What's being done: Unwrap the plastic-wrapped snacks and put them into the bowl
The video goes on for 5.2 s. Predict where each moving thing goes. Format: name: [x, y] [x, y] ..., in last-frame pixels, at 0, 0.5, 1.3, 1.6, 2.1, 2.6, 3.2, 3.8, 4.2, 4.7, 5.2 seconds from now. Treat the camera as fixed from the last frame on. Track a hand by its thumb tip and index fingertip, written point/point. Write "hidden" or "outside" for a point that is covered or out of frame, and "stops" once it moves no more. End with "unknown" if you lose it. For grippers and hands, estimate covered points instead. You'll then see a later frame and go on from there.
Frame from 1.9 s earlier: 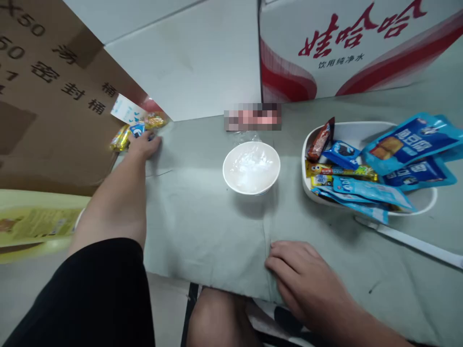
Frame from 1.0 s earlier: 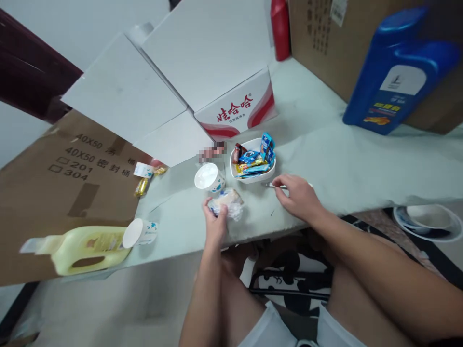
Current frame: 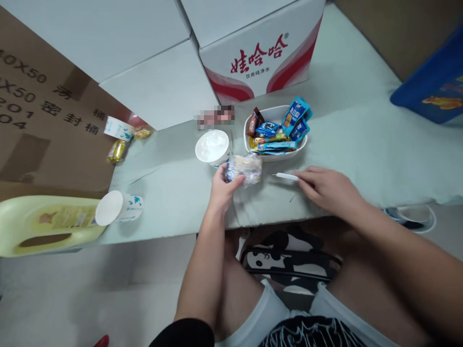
white utility knife: [291, 177] [343, 169] stops
bunch of blue and yellow snack packets: [244, 170] [271, 183] [273, 174] [272, 175] [276, 176] [308, 131] [276, 131] stops
clear plastic wrap: [245, 170] [266, 180] [253, 180] [261, 198] [262, 205] [267, 189] [242, 198] [277, 200] [278, 199] [270, 193] [266, 195]
left hand: [245, 174]/[234, 164] [257, 176]/[253, 166] [236, 182]/[233, 186] [251, 182]/[245, 178] [248, 169]/[247, 170] [223, 169]/[226, 170] [217, 164]/[224, 169] [246, 195]/[245, 174] [250, 195]/[247, 177] [236, 182]/[228, 170] [222, 173]/[217, 167]
right hand: [299, 180]/[291, 178] [292, 190]/[280, 171] [288, 194]/[278, 194] [284, 192]/[273, 185] [279, 186]/[271, 165] [300, 148]/[306, 124] [278, 188]/[281, 151] [303, 158]/[309, 160] [309, 156]/[314, 157] [308, 154]/[316, 147] [301, 173]/[307, 160]

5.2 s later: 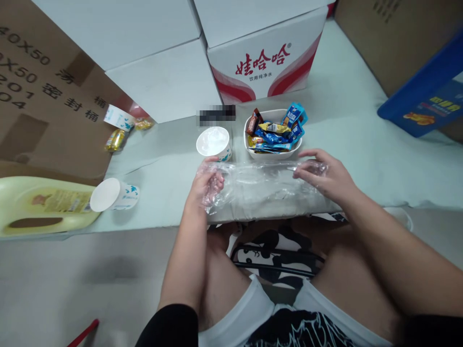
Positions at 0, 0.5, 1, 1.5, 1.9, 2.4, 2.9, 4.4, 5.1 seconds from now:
clear plastic wrap: [260, 189] [271, 186] [268, 185] [266, 200] [267, 215] [275, 227] [271, 200] [261, 191] [267, 183]
left hand: [220, 166]/[215, 161] [221, 167]/[221, 163] [218, 163]/[220, 166] [236, 178]/[231, 168] [246, 180]/[239, 167] [235, 163]/[238, 154] [262, 184]/[262, 176] [252, 182]/[241, 164] [246, 176]/[246, 171]
right hand: [293, 170]/[299, 160] [314, 150]/[316, 151] [311, 157]/[310, 161] [333, 154]/[313, 150] [296, 225]/[293, 223] [263, 211]/[264, 212] [266, 183]/[266, 180] [273, 177]/[280, 150] [282, 172]/[281, 167]

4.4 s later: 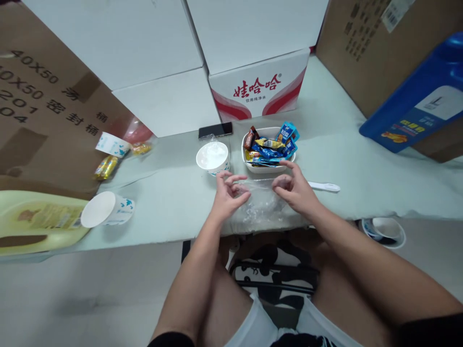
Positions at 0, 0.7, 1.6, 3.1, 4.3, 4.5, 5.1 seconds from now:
white utility knife: [318, 186] [318, 186] [318, 186] [318, 186] [318, 186] [318, 186] [341, 190]
clear plastic wrap: [260, 203] [266, 196] [266, 195] [214, 162] stops
yellow snack packet: [142, 148] [142, 148] [142, 148] [142, 148] hidden hidden [245, 204]
clear plastic wrap: [142, 148] [142, 148] [142, 148] [142, 148] hidden hidden [246, 205]
left hand: [253, 195]/[241, 177] [246, 189]/[246, 184] [270, 203]/[264, 183] [222, 166]/[222, 166] unknown
right hand: [272, 190]/[277, 164] [280, 185]/[279, 180] [266, 198]/[271, 199] [247, 207]/[246, 212] [236, 216]/[237, 223] [234, 217]/[236, 222] [292, 186]/[290, 182]

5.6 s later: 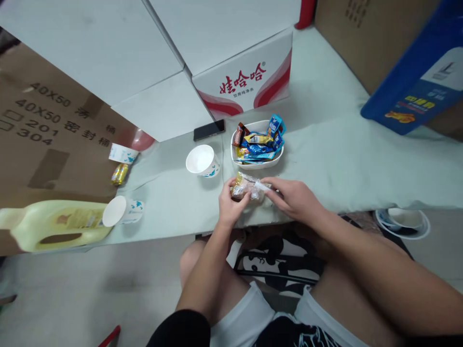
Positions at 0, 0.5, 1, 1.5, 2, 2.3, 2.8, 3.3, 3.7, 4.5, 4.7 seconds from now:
white utility knife: [269, 190] [275, 193] [302, 171] stops
yellow snack packet: [248, 187] [242, 190] [237, 190] [232, 199] [249, 199] [237, 197] [255, 204] [273, 153] [251, 130] [255, 130] [255, 130]
clear plastic wrap: [250, 188] [240, 191] [233, 191] [222, 200] [234, 213] [231, 210] [227, 221] [204, 216] [194, 221] [179, 247] [200, 212]
left hand: [249, 194]/[237, 181] [244, 194]/[232, 183] [230, 191]/[227, 192] [202, 193]/[197, 190] [232, 203]/[230, 199] [218, 190]/[217, 193] [226, 194]/[224, 195] [210, 187]/[208, 190] [213, 186]/[210, 189] [202, 224]/[213, 219] [190, 187]/[201, 184]
right hand: [266, 190]/[260, 185] [274, 196]/[274, 196] [277, 184]/[273, 178] [269, 193]/[265, 194] [267, 195]/[261, 189] [269, 212]/[260, 215] [256, 207]/[247, 194] [262, 164]/[275, 143] [255, 136]/[259, 128] [222, 223]/[224, 201] [242, 192]/[254, 193]

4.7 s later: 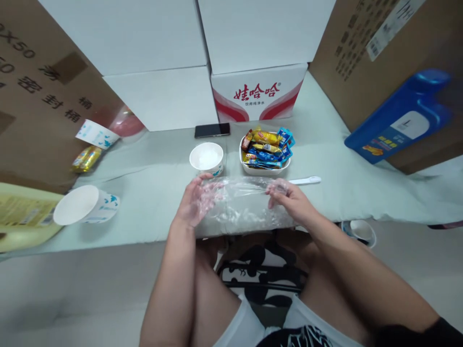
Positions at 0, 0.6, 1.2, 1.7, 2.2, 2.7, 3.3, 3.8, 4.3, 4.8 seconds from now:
clear plastic wrap: [242, 202] [260, 198] [249, 210] [261, 267] [269, 230] [255, 208] [257, 209] [259, 225] [259, 210] [249, 198]
left hand: [208, 181]/[212, 181] [229, 198]/[224, 186] [220, 198]/[214, 204] [247, 207]/[240, 213] [208, 183]/[228, 178] [243, 195]/[242, 190] [246, 202]/[245, 190] [240, 199]/[239, 204] [250, 206]/[244, 192] [244, 193]/[236, 192]
right hand: [266, 191]/[269, 194] [289, 182]/[294, 162] [282, 205]/[282, 211] [257, 233]/[250, 213] [259, 202]/[262, 205] [265, 194]/[267, 196] [268, 197]/[264, 186] [281, 206]/[274, 208] [267, 199]/[270, 177] [260, 197]/[264, 188]

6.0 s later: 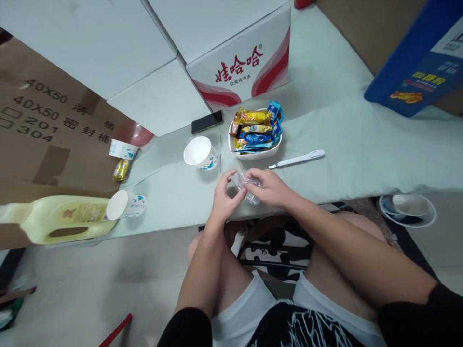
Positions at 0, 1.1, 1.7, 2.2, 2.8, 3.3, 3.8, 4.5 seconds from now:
white utility knife: [298, 159] [298, 159] [298, 159] [298, 159] [298, 159] [290, 162] [240, 182] [272, 164]
clear plastic wrap: [247, 187] [202, 157] [198, 155] stops
plastic-wrapped gold snack bundle: [122, 170] [122, 170] [122, 170] [140, 181] [177, 203] [231, 178] [224, 178] [232, 183]
left hand: [244, 189]/[239, 176] [201, 159]/[207, 156] [137, 182]/[138, 178] unknown
right hand: [246, 185]/[244, 187] [236, 196]/[232, 200] [225, 205]/[221, 202] [223, 204]/[223, 202] [230, 196]/[223, 192] [290, 163]/[285, 160] [235, 187]/[239, 191] [253, 189]/[244, 175]

